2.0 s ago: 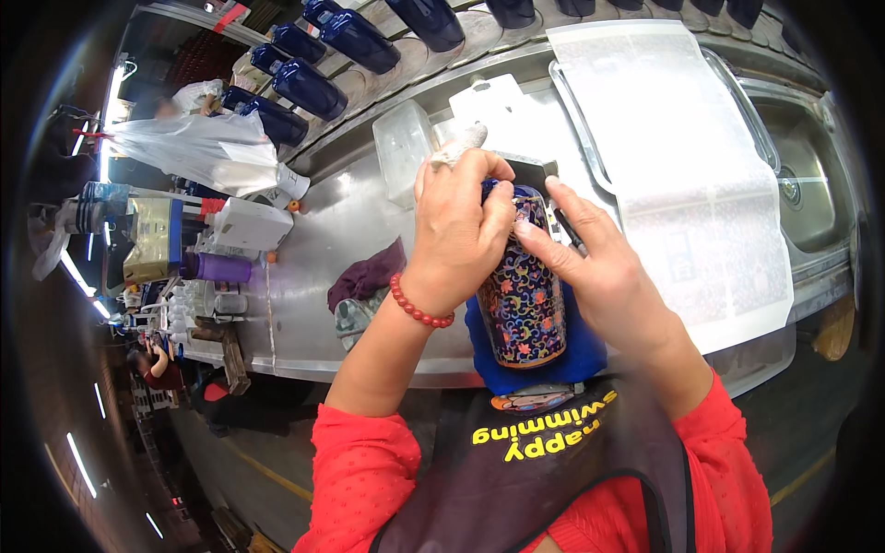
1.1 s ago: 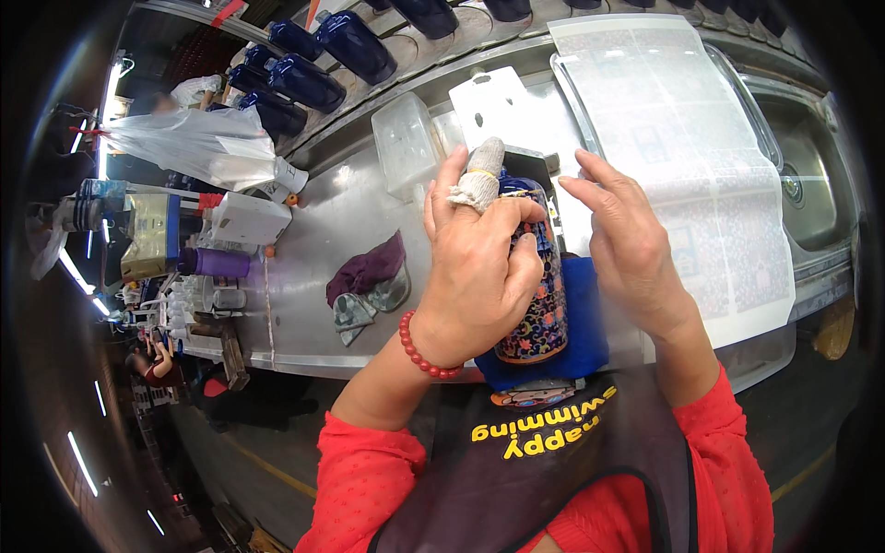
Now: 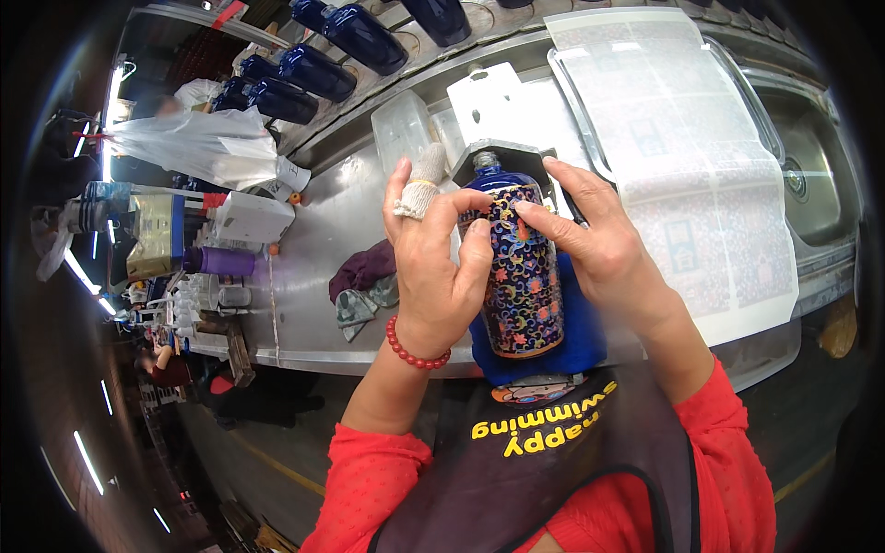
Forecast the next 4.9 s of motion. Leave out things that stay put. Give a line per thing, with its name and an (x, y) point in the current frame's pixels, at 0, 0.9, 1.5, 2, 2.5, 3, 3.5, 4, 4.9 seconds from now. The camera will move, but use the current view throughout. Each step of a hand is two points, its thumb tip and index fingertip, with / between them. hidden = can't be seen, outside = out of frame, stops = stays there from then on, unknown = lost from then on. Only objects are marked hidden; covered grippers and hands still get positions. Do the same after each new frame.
left hand: (476, 226)/(482, 204) (510, 311)/(460, 221) unknown
right hand: (574, 230)/(536, 201) (532, 256)/(520, 187) (548, 261)/(550, 189) (536, 260)/(538, 188) (536, 260)/(536, 188) (537, 251)/(533, 181) (537, 247)/(532, 188) (547, 237)/(542, 181) (547, 253)/(542, 185)

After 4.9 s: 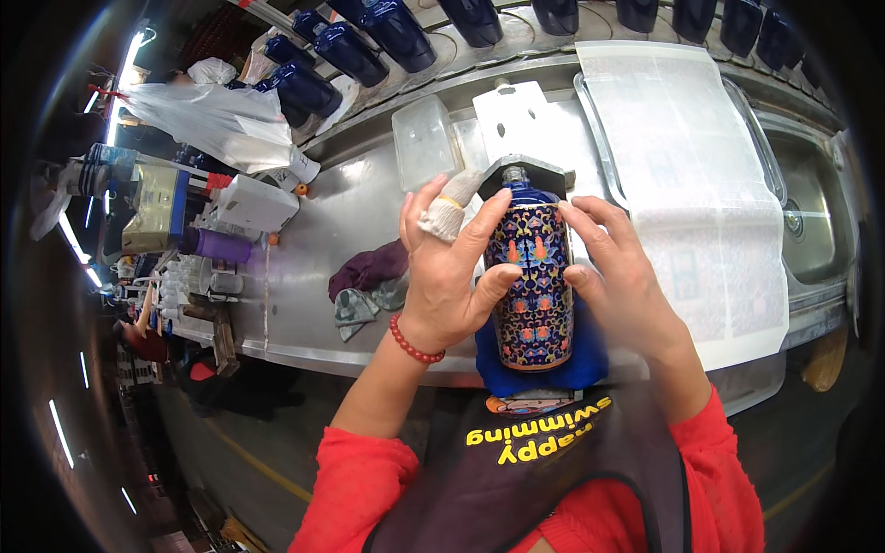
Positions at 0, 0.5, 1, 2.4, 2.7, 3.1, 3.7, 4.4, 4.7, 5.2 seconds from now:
left hand: (523, 277)/(500, 201) (531, 264)/(515, 215) (529, 257)/(514, 207) (507, 249)/(509, 209) (511, 253)/(508, 211) (515, 256)/(508, 206) (526, 267)/(510, 204) (544, 310)/(512, 214) (547, 312)/(514, 216) (539, 324)/(500, 224)

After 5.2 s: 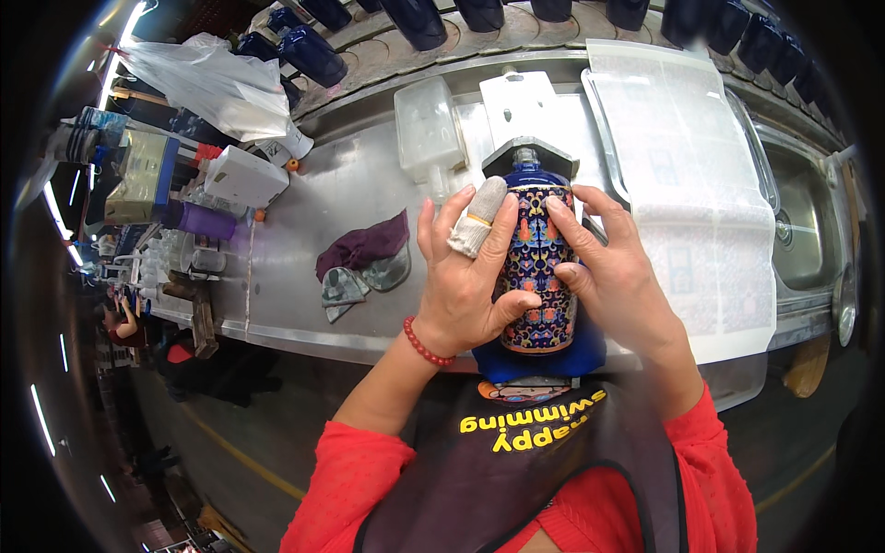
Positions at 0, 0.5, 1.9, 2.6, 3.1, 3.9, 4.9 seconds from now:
left hand: (544, 308)/(508, 204) (515, 324)/(487, 224) (543, 331)/(519, 232) (536, 349)/(491, 255) (551, 361)/(523, 256) (536, 322)/(507, 213) (526, 344)/(508, 205)
right hand: (569, 268)/(553, 204) (558, 277)/(561, 208) (553, 335)/(564, 252) (555, 343)/(573, 251) (571, 339)/(587, 257) (560, 344)/(565, 221) (568, 351)/(572, 214)

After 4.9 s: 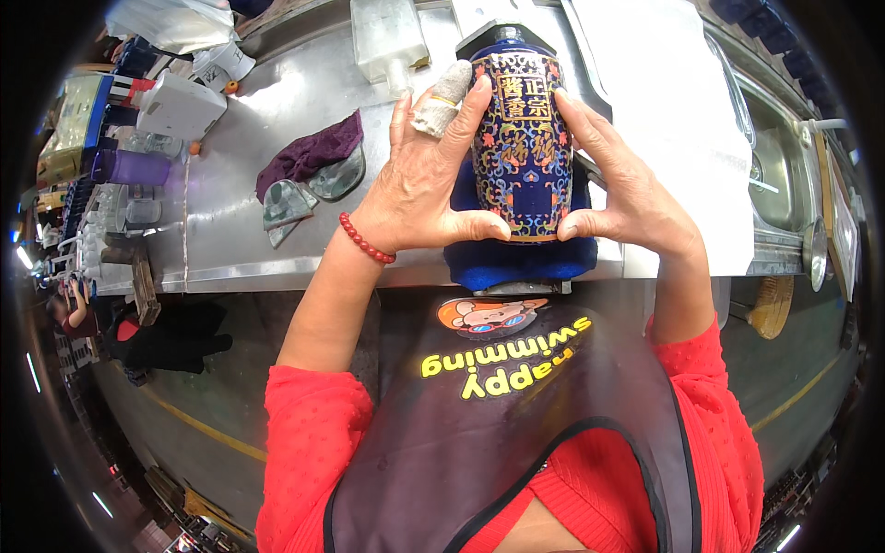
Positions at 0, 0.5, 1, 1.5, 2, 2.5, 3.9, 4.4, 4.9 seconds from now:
black-handled scraper: (589, 167) (589, 167) (530, 161) (555, 108) (574, 25) hidden (541, 99) (581, 211) (612, 191)
left hand: (509, 244)/(489, 83) (513, 246)/(490, 87) (509, 231)/(457, 89) (526, 189)/(482, 78) (520, 165)/(477, 64) (521, 249)/(454, 125) (536, 245)/(460, 138) (538, 251)/(460, 135) (551, 263)/(479, 131)
right hand: (559, 250)/(559, 101) (577, 215)/(581, 109) (534, 141)/(531, 119) (556, 120)/(559, 97) (554, 64)/(557, 46) (514, 151)/(530, 140) (530, 131)/(519, 127) (572, 255)/(568, 232) (607, 178)/(605, 178)

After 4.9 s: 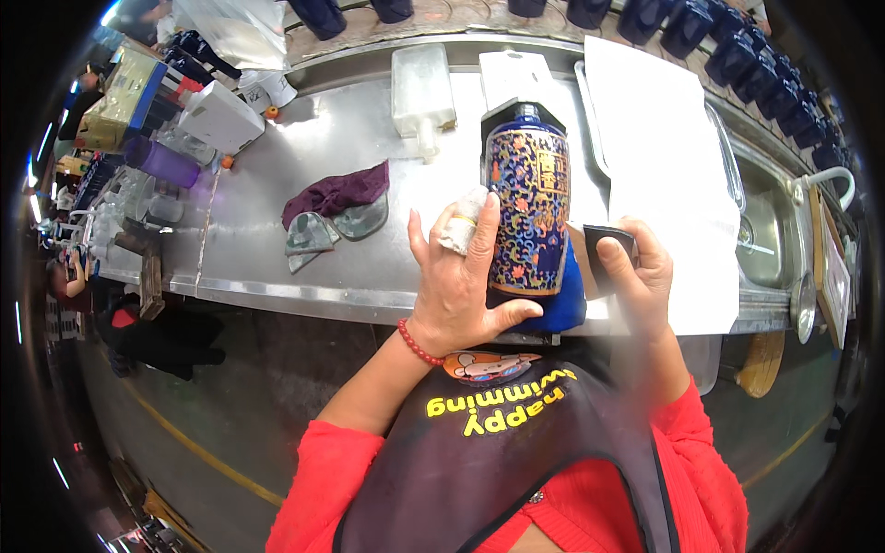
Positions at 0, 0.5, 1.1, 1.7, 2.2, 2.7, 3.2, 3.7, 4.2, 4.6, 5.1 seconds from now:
black-handled scraper: (602, 254) (597, 232) hidden hidden hidden hidden hidden hidden hidden hidden hidden
left hand: (544, 315)/(493, 195) (536, 317)/(484, 203) (537, 306)/(489, 212) (538, 328)/(501, 239) (543, 329)/(502, 238) (541, 333)/(503, 242) (541, 334)/(504, 245) (530, 341)/(494, 234) (530, 255)/(498, 154) (534, 243)/(500, 147) (543, 249)/(504, 146)
right hand: (598, 242)/(597, 243) (606, 213)/(597, 213) (602, 252)/(594, 216) (562, 305)/(533, 269) (563, 305)/(532, 270) (561, 309)/(528, 275) (557, 312)/(528, 280) (561, 294)/(560, 231) (544, 212)/(553, 149) (540, 211)/(541, 145) (535, 205)/(535, 143)

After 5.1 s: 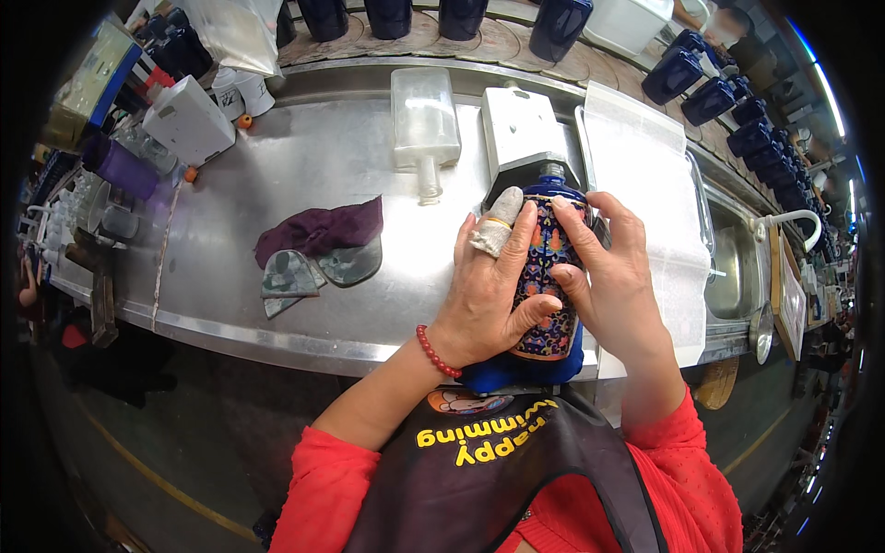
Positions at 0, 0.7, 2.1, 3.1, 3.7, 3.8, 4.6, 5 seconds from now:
left hand: (563, 316)/(527, 204) (537, 226)/(544, 189) (540, 195)/(528, 185) (538, 196)/(523, 179) (528, 197)/(518, 181) (527, 197)/(517, 181) (561, 257)/(537, 192) (562, 264)/(538, 192)
right hand: (551, 268)/(560, 205) (560, 271)/(573, 198) (556, 272)/(565, 208) (556, 271)/(564, 207) (554, 273)/(564, 208) (553, 273)/(564, 207) (554, 273)/(571, 203) (561, 269)/(585, 198)

